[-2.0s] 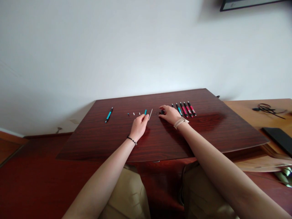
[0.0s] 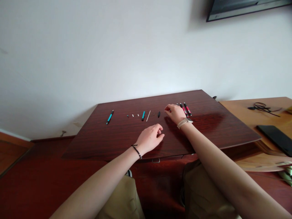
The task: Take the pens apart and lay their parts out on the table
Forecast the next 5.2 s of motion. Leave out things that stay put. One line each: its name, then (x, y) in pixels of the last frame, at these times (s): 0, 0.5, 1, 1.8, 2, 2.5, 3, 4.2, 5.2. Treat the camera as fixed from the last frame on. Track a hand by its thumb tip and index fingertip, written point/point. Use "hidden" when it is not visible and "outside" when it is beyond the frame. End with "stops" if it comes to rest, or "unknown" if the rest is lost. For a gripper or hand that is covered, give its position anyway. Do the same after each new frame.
left hand: (162, 135)/(162, 132) (163, 135)/(163, 133) (162, 133)/(164, 133) (153, 128)/(154, 130) (152, 129)/(154, 130) (151, 130)/(151, 132) (151, 129)/(152, 132) (152, 128)/(153, 130) (156, 127)/(156, 130)
right hand: (166, 111)/(165, 111) (165, 112)/(163, 112) (165, 113)/(164, 113) (155, 125)/(150, 124) (156, 127)/(148, 125) (154, 128)/(146, 126) (155, 129)/(147, 126) (156, 126)/(148, 123) (156, 115)/(158, 100)

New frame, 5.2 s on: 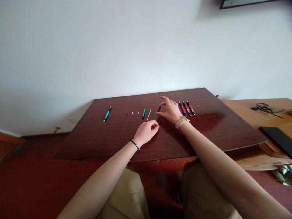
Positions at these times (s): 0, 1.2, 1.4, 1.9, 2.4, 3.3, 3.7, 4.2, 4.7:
black pen grip section: (159, 110) (150, 116) (150, 116) (150, 117) (150, 116) (151, 118) stops
small metal pen tip: (166, 112) (166, 112) (166, 112) (164, 114) (153, 115) (153, 118) (153, 118) (153, 118) hidden
left hand: (158, 127)/(158, 129) (153, 118)/(154, 119) (154, 118)/(155, 119) (153, 117)/(156, 119) (152, 117)/(152, 118) (153, 117)/(151, 122) stops
right hand: (158, 113)/(160, 97) (170, 109)/(166, 104) (168, 112)/(165, 107) (166, 113)/(165, 114) (155, 116)/(155, 115) (153, 118)/(154, 119) (153, 117)/(153, 118) (154, 118)/(155, 120) (154, 116)/(160, 125)

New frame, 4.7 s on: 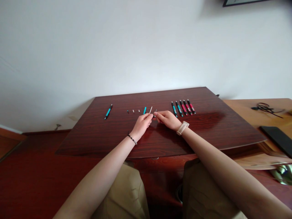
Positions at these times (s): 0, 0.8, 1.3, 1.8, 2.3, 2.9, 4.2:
left hand: (155, 114)/(152, 121) (155, 114)/(153, 118) (154, 114)/(151, 118) (152, 113)/(153, 115) (153, 117)/(154, 114) (152, 113)/(151, 114) (152, 113)/(152, 114)
right hand: (155, 113)/(160, 123) (156, 111)/(162, 120) (155, 112)/(162, 121) (155, 113)/(162, 121) (155, 112)/(161, 121) (155, 112)/(159, 121) (151, 120)/(151, 119)

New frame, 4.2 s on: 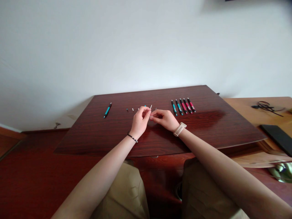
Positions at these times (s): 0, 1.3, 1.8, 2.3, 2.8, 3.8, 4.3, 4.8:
black pen grip section: hidden (151, 111) (151, 110) (151, 111) (152, 111) (152, 111) (153, 112) (165, 108)
left hand: (151, 112)/(151, 112) (148, 110)/(146, 114) (148, 112)/(147, 112) (149, 113)/(147, 113) (149, 113)/(148, 113) (147, 109)/(146, 117) (151, 114)/(150, 121) (161, 122)/(159, 129)
right hand: (150, 119)/(150, 118) (154, 112)/(154, 112) (155, 112)/(155, 112) (154, 113)/(154, 112) (154, 113)/(154, 112) (155, 112)/(154, 112) (156, 112)/(155, 111) (166, 106)/(165, 105)

